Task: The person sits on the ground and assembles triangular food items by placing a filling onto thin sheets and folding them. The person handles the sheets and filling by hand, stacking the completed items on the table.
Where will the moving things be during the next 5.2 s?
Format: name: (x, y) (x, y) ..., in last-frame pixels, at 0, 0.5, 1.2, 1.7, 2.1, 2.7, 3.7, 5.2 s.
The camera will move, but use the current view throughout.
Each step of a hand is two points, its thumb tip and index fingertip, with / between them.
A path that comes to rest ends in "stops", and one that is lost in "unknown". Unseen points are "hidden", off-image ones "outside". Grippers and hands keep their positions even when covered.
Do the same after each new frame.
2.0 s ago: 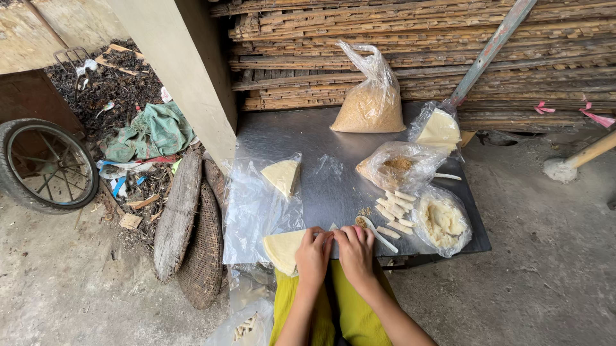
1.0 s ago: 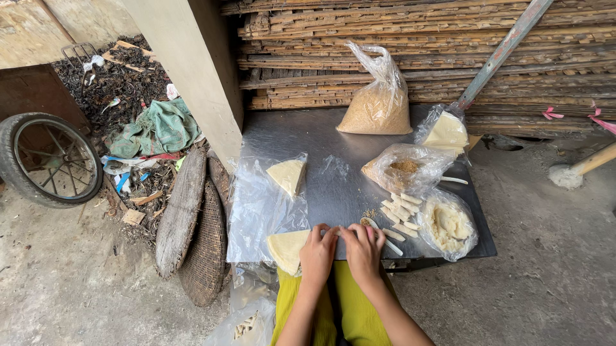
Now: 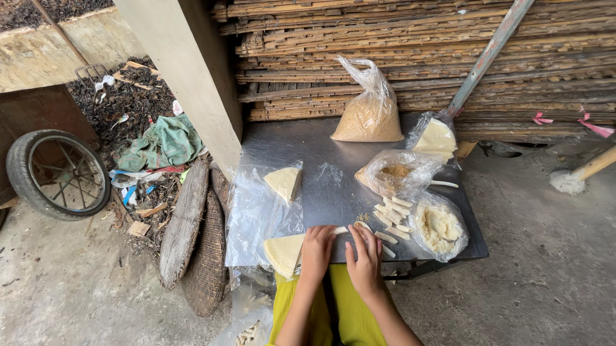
small rolled pastry: (340, 231) (410, 221) hidden hidden hidden hidden hidden hidden
thin triangular pastry sheet: hidden (287, 247) (287, 248) (279, 253) (276, 250) (326, 155) (318, 170) (318, 170)
thin triangular pastry sheet: hidden hidden hidden hidden hidden (289, 251) (272, 251) (308, 183)
left hand: (333, 236)/(334, 226) (297, 269)/(294, 248) (288, 266)/(285, 253) (266, 245)/(265, 240) (274, 246)/(272, 238) (271, 247)/(267, 240) (275, 248)/(269, 237) (281, 244)/(282, 236)
right hand: (348, 243)/(352, 227) (396, 230)/(400, 222) (294, 264)/(291, 248) (289, 268)/(283, 256) (276, 261)/(279, 243) (328, 169)/(330, 168) (278, 252)/(280, 246) (289, 258)/(291, 238)

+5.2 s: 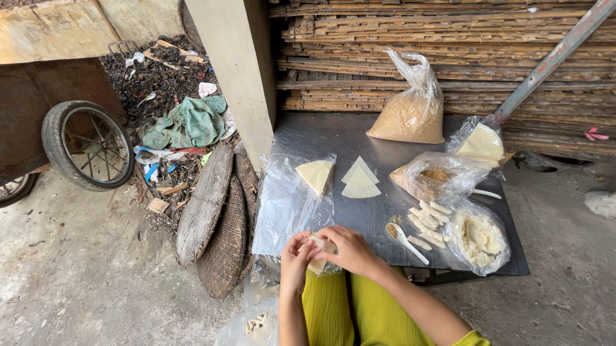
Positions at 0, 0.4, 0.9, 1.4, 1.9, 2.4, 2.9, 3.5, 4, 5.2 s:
thin triangular pastry sheet: (322, 247) (351, 174) (358, 187) (360, 194) stops
thin triangular pastry sheet: hidden (316, 247) (316, 247) (316, 247) (303, 249) (342, 224) (361, 199) (361, 207) stops
thin triangular pastry sheet: hidden hidden hidden hidden hidden (313, 248) (313, 248) (313, 248) (337, 233) (361, 217)
left hand: (309, 240)/(310, 232) (299, 243)/(295, 231) (298, 241)/(293, 236) (291, 240)/(289, 236) (291, 244)/(289, 241) (295, 247)/(290, 241) (293, 243)/(291, 237) (298, 246)/(291, 233) (306, 242)/(303, 231) (327, 236)/(325, 226)
right hand: (318, 256)/(322, 236) (353, 177)/(352, 174) (360, 201)/(359, 198) (334, 233)/(332, 220) (306, 251)/(305, 246) (347, 217)/(342, 216) (366, 211)/(364, 207) (354, 233)/(354, 220) (338, 224)/(335, 220) (370, 214)/(367, 210)

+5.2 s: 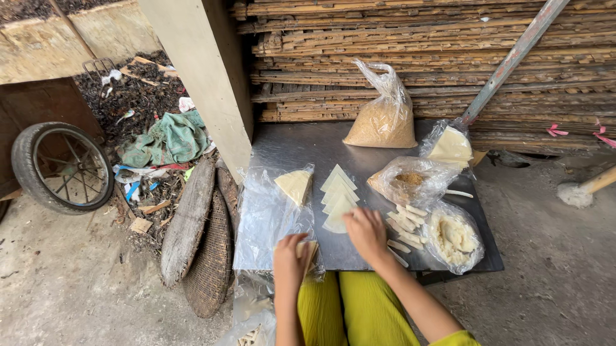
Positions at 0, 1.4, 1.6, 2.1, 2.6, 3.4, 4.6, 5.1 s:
thin triangular pastry sheet: hidden (295, 256) (296, 256) (333, 211) (342, 243) stops
thin triangular pastry sheet: hidden hidden hidden (297, 255) (297, 255) (314, 216) (342, 261) (344, 260)
left hand: (307, 244)/(304, 234) (277, 252)/(274, 256) (286, 259)/(277, 257) (283, 257)/(276, 254) (281, 261)/(282, 250) (288, 258)/(283, 250) (324, 285)/(327, 264) (331, 276)/(329, 268)
right hand: (349, 220)/(346, 216) (300, 255)/(299, 253) (300, 245)/(299, 244) (339, 223)/(337, 220) (350, 259)/(350, 252) (316, 208)/(315, 205) (351, 277)/(349, 274) (354, 283)/(354, 264)

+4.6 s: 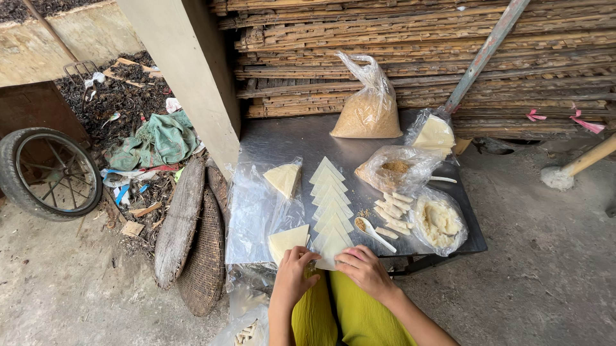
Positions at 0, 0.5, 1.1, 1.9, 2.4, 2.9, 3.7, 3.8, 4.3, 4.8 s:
left hand: (315, 279)/(317, 258) (321, 270)/(319, 262) (333, 265)/(332, 251) (416, 241)/(430, 240) (419, 247)/(426, 242) (422, 240)/(434, 235) (344, 256)/(325, 230) (345, 255)/(323, 229) (344, 256)/(318, 229) (344, 255)/(317, 229)
right hand: (341, 269)/(339, 266) (345, 275)/(343, 257) (456, 238)/(443, 218) (464, 240)/(448, 237) (461, 237)/(439, 225) (459, 231)/(446, 229) (369, 251)/(344, 236) (357, 252)/(335, 232) (355, 253)/(331, 232) (363, 239)/(331, 226)

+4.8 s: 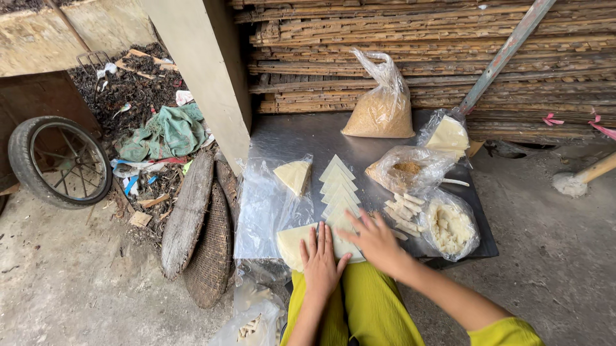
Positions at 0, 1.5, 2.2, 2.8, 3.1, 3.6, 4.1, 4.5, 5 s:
left hand: (350, 253)/(324, 226) (334, 228)/(326, 210) (331, 211)/(325, 199) (329, 211)/(326, 202) (333, 213)/(326, 196) (431, 261)/(437, 245) (377, 238)/(383, 231) (331, 199)/(324, 183) (328, 198)/(321, 185)
right hand: (370, 238)/(338, 224) (370, 218)/(338, 206) (353, 199)/(335, 180) (356, 190)/(337, 171) (404, 210)/(389, 196) (462, 249)/(444, 238) (426, 225)/(404, 209) (352, 188)/(336, 174) (348, 186)/(331, 170)

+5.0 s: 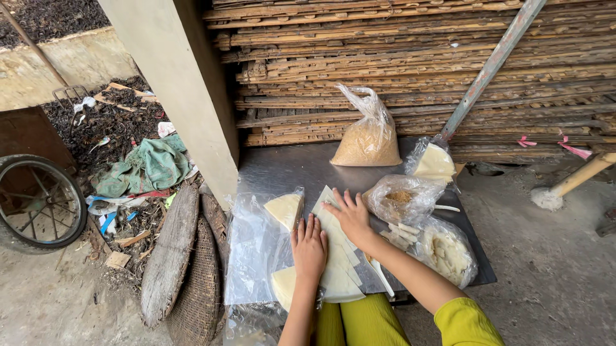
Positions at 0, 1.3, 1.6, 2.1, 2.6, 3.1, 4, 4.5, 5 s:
white plastic spoon: (378, 270) (378, 270) (378, 270) (378, 270) (378, 264) (381, 273) (399, 194) (420, 202) (363, 288)
left hand: (323, 231)/(315, 217) (322, 231)/(313, 217) (322, 231)/(314, 217) (321, 230)/(314, 218) (337, 298)/(339, 284) (339, 311)/(345, 297) (346, 301)/(346, 296) (347, 304)/(347, 296) (346, 303)/(343, 299)
right hand: (342, 216)/(323, 200) (345, 194)/(325, 174) (340, 220)/(321, 204) (355, 222)/(345, 198) (385, 286)/(393, 278) (398, 285)/(397, 278) (408, 196)/(408, 193) (434, 211)/(433, 205) (382, 297)/(377, 288)

